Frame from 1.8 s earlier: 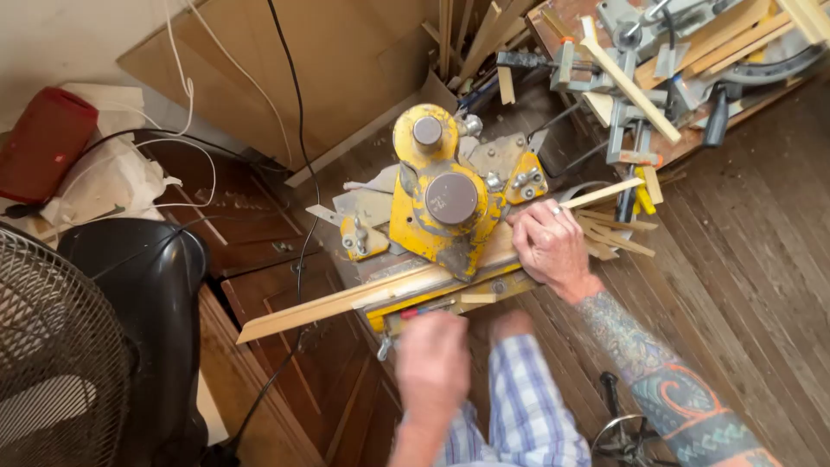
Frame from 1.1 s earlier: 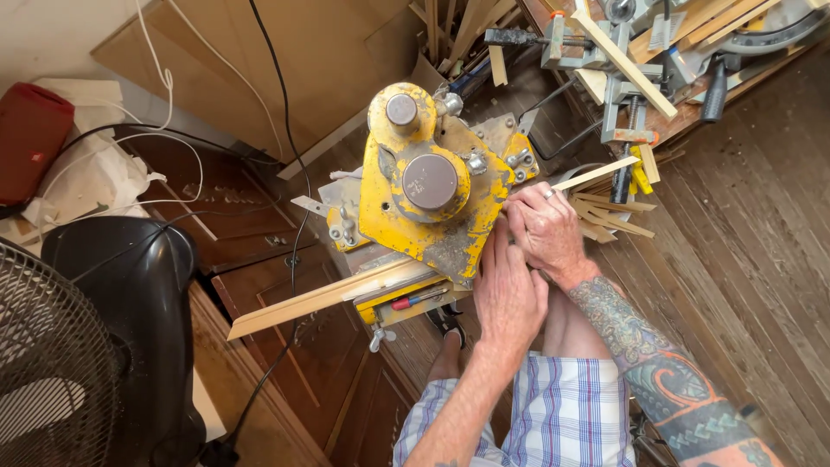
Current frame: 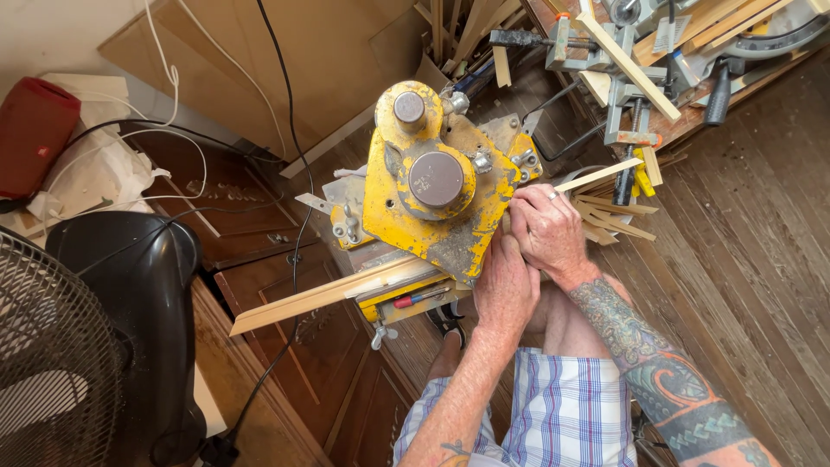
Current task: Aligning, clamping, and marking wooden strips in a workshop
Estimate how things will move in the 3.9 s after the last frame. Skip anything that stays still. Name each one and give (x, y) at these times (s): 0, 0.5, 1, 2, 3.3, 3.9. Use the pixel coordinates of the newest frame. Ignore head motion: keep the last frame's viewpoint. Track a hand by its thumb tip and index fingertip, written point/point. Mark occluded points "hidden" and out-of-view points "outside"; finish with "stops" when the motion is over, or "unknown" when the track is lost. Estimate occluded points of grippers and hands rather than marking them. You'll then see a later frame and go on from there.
left hand: (525, 267)/(513, 258) (527, 267)/(513, 257) (428, 321)/(426, 299) (408, 295)/(408, 278) (525, 268)/(504, 220) (512, 256)/(505, 222)

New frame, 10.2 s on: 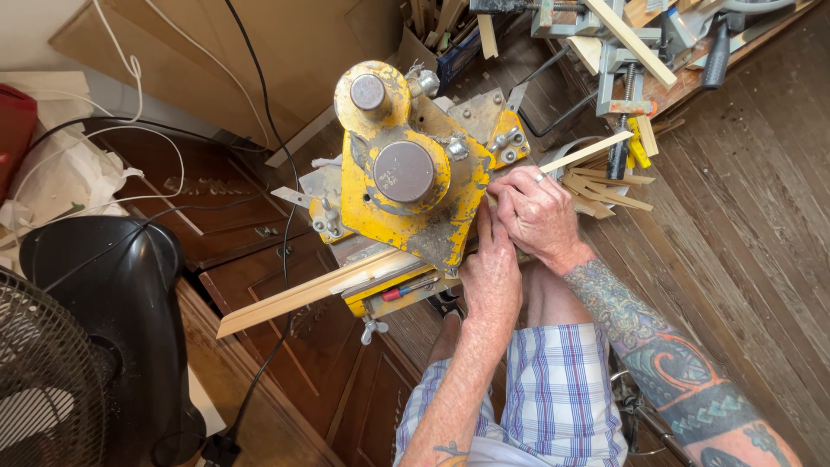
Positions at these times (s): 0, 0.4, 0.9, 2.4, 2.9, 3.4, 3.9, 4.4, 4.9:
left hand: (503, 251)/(494, 208) (501, 251)/(493, 209) (503, 245)/(493, 208) (503, 244)/(493, 208) (499, 251)/(493, 209) (507, 258)/(492, 209) (550, 304)/(529, 253) (396, 290)/(398, 274) (394, 288)/(398, 277)

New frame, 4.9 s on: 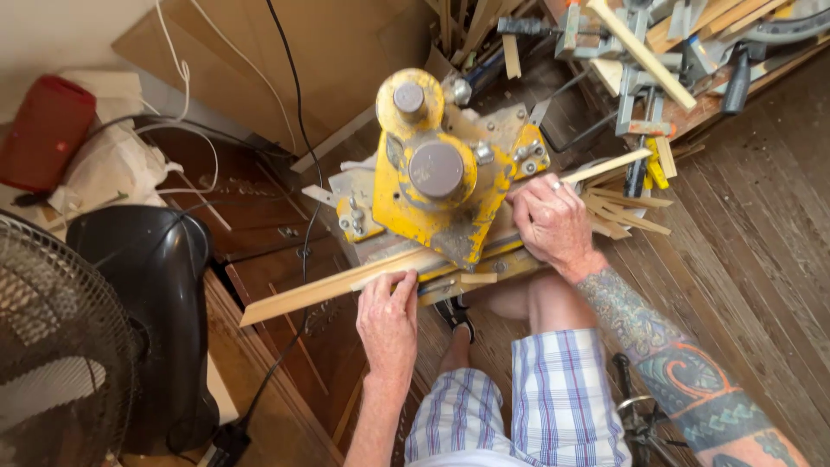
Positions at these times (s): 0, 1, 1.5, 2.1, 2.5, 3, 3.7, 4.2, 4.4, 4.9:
short pale wooden strip with mitred ends: (577, 178) (575, 175) (578, 177) (578, 178) (587, 174) (556, 198) (621, 216) (689, 219) (719, 225) (677, 264)
short pale wooden strip with mitred ends: (643, 54) (643, 54) (643, 54) (643, 54) (643, 54) (643, 54) (643, 54) (647, 47) (619, 54) (678, 83)
left hand: (411, 287)/(416, 276) (414, 281)/(412, 272) (411, 283)/(415, 276) (414, 282)/(415, 275) (412, 282)/(415, 272) (540, 303)/(531, 287) (634, 214)/(603, 198) (668, 180)/(655, 173) (685, 170)/(684, 171) (646, 244)/(612, 189)
right hand: (517, 194)/(520, 210) (515, 195)/(517, 210) (517, 193)/(517, 207) (515, 202)/(513, 201) (532, 194)/(514, 198) (562, 206)/(532, 190) (634, 225)/(612, 203) (672, 80)/(683, 46) (636, 87)/(643, 59) (713, 118)/(705, 93)

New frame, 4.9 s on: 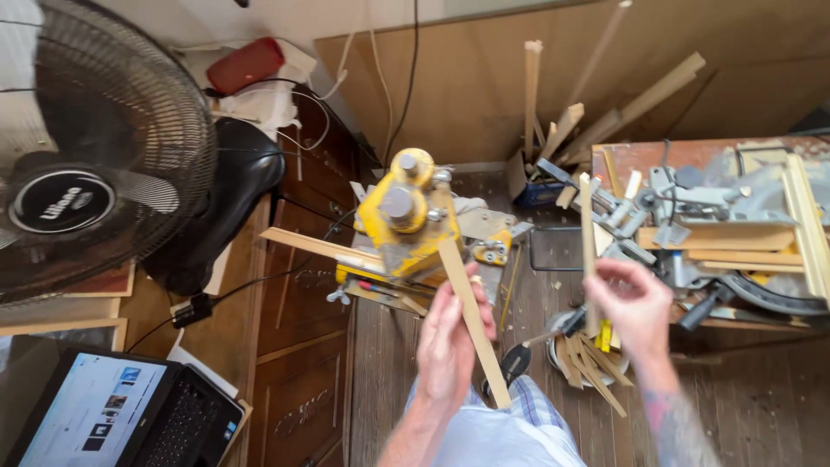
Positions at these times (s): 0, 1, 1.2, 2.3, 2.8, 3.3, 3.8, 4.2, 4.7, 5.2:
short pale wooden strip with mitred ends: (475, 324) (375, 218) (373, 218) (367, 211) (401, 210) (375, 224) (365, 223) (352, 211) (506, 283) (711, 317)
short pale wooden strip with mitred ends: (589, 253) (399, 221) (397, 220) (394, 206) (427, 212) (404, 225) (383, 231) (367, 222) (512, 284) (708, 318)
left hand: (460, 297)/(474, 267) (353, 241)/(358, 202) (352, 243)/(353, 204) (322, 251)/(302, 214) (356, 227)/(347, 191) (329, 232)/(319, 198) (327, 233)/(325, 199) (336, 225)/(330, 192) (498, 264)/(503, 227) (716, 338)/(714, 317)
right hand: (590, 284)/(593, 266) (386, 260)/(389, 240) (384, 261)/(389, 242) (372, 248)/(385, 221) (415, 241)/(425, 222) (407, 249)/(415, 225) (384, 250)/(394, 230) (368, 248)/(374, 229) (497, 339)/(525, 316) (697, 353)/(722, 343)

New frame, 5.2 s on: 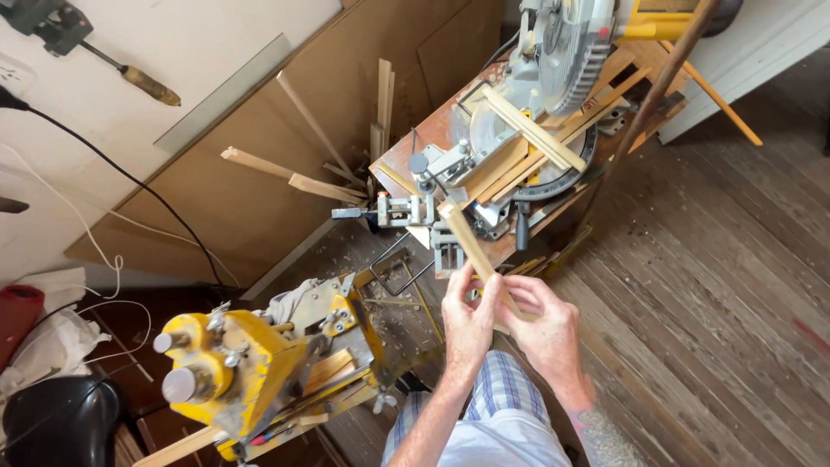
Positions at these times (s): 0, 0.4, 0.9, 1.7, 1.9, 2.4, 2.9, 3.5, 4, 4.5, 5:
short pale wooden strip with mitred ends: (482, 266) (502, 227) (486, 237) (501, 250) (497, 267) (488, 281) (490, 282) (489, 285) (464, 282) (391, 313) (254, 419)
short pale wooden strip with mitred ends: (489, 262) (511, 224) (492, 230) (543, 203) (527, 120) (519, 120) (531, 131) stops
longer pale wooden moulding strip: (537, 127) (537, 127) (537, 127) (537, 127) (537, 127) (537, 127) (537, 127) (539, 118) (520, 155) (453, 265) (405, 319)
left hand: (495, 278)/(490, 260) (524, 239)/(496, 217) (500, 239)/(480, 224) (502, 244)/(500, 235) (496, 259)/(497, 255) (485, 272)/(486, 267) (488, 275)/(488, 270) (487, 278)/(488, 274) (464, 273)/(467, 264) (398, 313)/(392, 290) (265, 449)/(264, 400)
right hand: (490, 301)/(500, 280) (516, 264)/(521, 238) (506, 271)/(507, 237) (547, 201)/(543, 192) (554, 141)/(552, 133) (526, 134)/(529, 122) (562, 149)/(562, 141) (572, 137)/(569, 122) (558, 201)/(553, 190) (485, 338)/(478, 307) (425, 414)/(423, 377)

